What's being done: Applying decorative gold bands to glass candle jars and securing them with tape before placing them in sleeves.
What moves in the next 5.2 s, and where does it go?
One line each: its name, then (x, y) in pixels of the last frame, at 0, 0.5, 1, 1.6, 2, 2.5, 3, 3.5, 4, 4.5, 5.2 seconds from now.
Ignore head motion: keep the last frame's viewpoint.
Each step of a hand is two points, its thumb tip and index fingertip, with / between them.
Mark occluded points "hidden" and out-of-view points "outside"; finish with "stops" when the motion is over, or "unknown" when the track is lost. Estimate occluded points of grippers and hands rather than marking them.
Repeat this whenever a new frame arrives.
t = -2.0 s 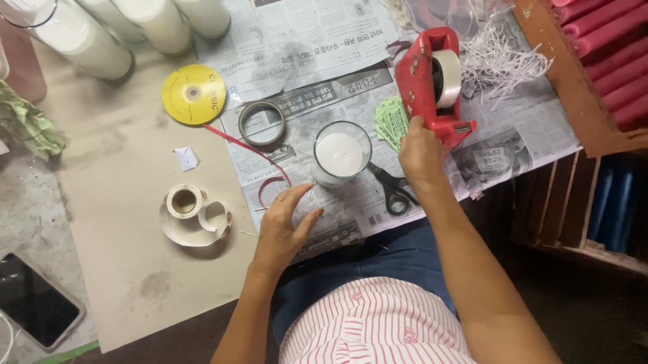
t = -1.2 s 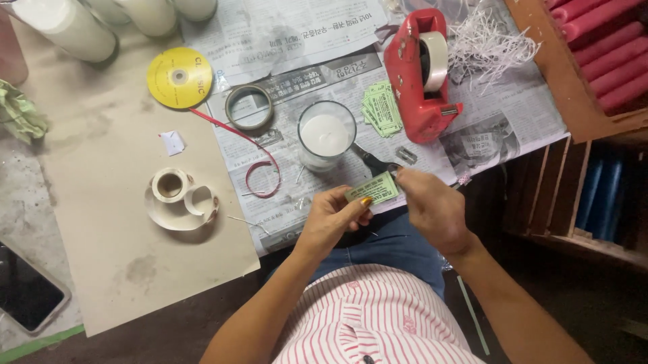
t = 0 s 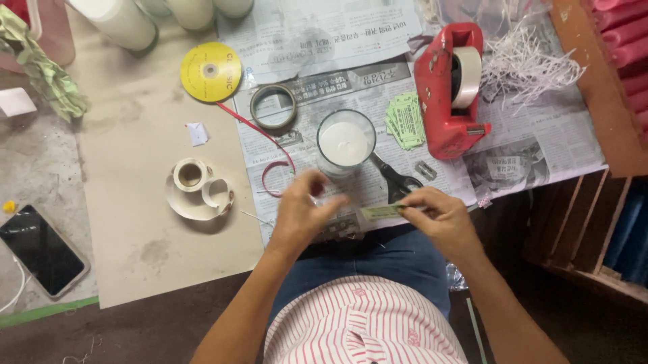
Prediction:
glass jar with white candle: (344, 144) (348, 143) (355, 144) (336, 145) (342, 151) (344, 143) (340, 156) (343, 159) (342, 159) (348, 158) (337, 149)
green printed paper label: (382, 212) (408, 202) (361, 179) (343, 178) (350, 181) (350, 177) (351, 185) (352, 190) (350, 191) (367, 186) (368, 162)
left hand: (347, 202)/(326, 181) (355, 161)/(353, 136) (334, 157)/(356, 131) (355, 184)/(338, 150) (360, 190)/(342, 147) (359, 183)/(342, 147) (357, 188)/(335, 156) (362, 200)/(342, 159) (335, 185)/(348, 153) (352, 193)/(350, 147) (366, 181)/(342, 137)
right hand: (401, 209)/(399, 203) (427, 197)/(423, 195) (381, 171)/(385, 170) (462, 140)/(459, 136) (475, 121)/(474, 119) (470, 148)/(470, 151) (434, 174)/(431, 175) (372, 187)/(388, 185) (395, 202)/(392, 164) (477, 120)/(475, 120) (447, 160)/(450, 162)

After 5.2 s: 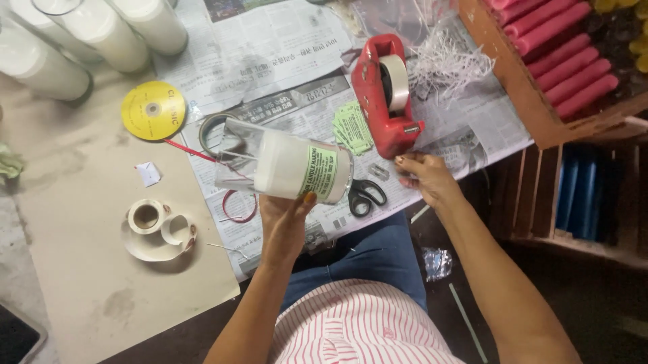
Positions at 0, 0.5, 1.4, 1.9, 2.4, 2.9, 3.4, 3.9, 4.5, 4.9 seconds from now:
glass jar with white candle: (287, 165) (275, 174) (264, 174) (303, 166) (302, 163) (302, 163) (302, 163) (302, 163) (302, 163) (307, 149)
small round sticker: hidden hidden hidden hidden hidden hidden hidden (222, 221) (277, 222) (360, 192)
left hand: (319, 190)/(291, 153) (327, 199)/(286, 157) (308, 188)/(265, 156) (307, 200)/(285, 147) (197, 240)/(187, 236) (198, 234)/(198, 231) (195, 236)/(199, 232) (203, 234)/(201, 224) (270, 226)/(264, 211) (317, 189)/(293, 127)
right hand: (398, 158)/(402, 159) (351, 186)/(344, 204) (308, 206)/(317, 206) (335, 219)/(335, 219) (311, 250)/(312, 248) (208, 228)/(204, 227) (206, 223)/(201, 225) (232, 223)/(232, 224) (288, 221)/(286, 219) (366, 198)/(363, 194)

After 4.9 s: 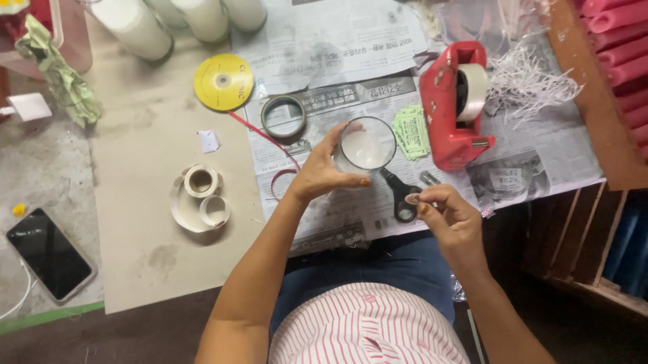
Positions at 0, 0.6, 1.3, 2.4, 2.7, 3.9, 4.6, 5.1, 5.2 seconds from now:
glass jar with white candle: (364, 146) (365, 183) (363, 156) (345, 140) stops
roll of gold tape: (283, 117) (283, 117) (283, 117) (286, 158) (315, 202) (337, 211) (330, 207) (334, 218) (336, 220)
small round sticker: (413, 198) (376, 170) hidden hidden hidden hidden hidden hidden hidden
left hand: (368, 187)/(354, 122) (346, 146)/(369, 142) (360, 172)/(365, 127) (274, 179)/(279, 163) (291, 212)/(308, 201) (330, 226)/(338, 215) (341, 225)/(343, 216) (336, 223)/(337, 218) (337, 223)/(338, 218)
right hand: (419, 205)/(417, 201) (385, 170)/(381, 175) (349, 189)/(375, 133) (305, 246)/(298, 230) (354, 202)/(338, 188) (369, 190)/(361, 188) (362, 198)/(359, 200) (365, 205)/(363, 204) (371, 203)/(364, 201)

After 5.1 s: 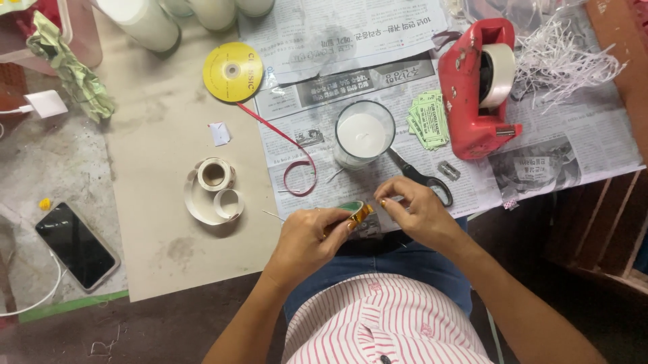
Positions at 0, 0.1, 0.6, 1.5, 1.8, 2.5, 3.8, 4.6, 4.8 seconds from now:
roll of gold tape: (349, 215) (352, 217) (353, 217) (279, 155) (282, 154) (286, 150) (289, 141) stops
left hand: (352, 221)/(353, 215) (353, 221)/(354, 216) (358, 222)/(360, 215) (308, 177)/(295, 184) (311, 174)/(298, 181) (314, 171)/(301, 178) (313, 166)/(302, 171) stops
right hand: (382, 201)/(380, 199) (387, 199)/(381, 197) (377, 214)/(374, 205) (402, 160)/(402, 160) (405, 159)/(404, 158) (407, 156)/(406, 155) (396, 133)/(397, 130) (374, 170)/(394, 123) (344, 169)/(391, 102)

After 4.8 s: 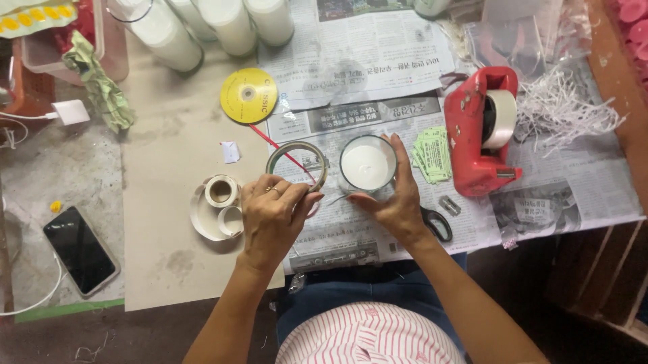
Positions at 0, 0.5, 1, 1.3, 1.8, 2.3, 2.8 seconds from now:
glass jar with white candle: (367, 166) (367, 170) (366, 179) (369, 179) (368, 181) stops
roll of gold tape: (297, 169) (311, 138) (307, 191) (312, 192) (288, 147) (324, 135) (309, 158)
left hand: (318, 191)/(307, 194) (330, 165)/(317, 167) (342, 200)/(323, 213) (347, 202)/(329, 214) (308, 176)/(297, 177) (336, 165)/(326, 159) (335, 185)/(324, 182)
right hand: (349, 199)/(398, 138) (353, 198)/(386, 139) (375, 211)/(363, 142) (340, 216)/(392, 155) (344, 204)/(395, 160) (357, 215)/(383, 152) (352, 213)/(390, 148)

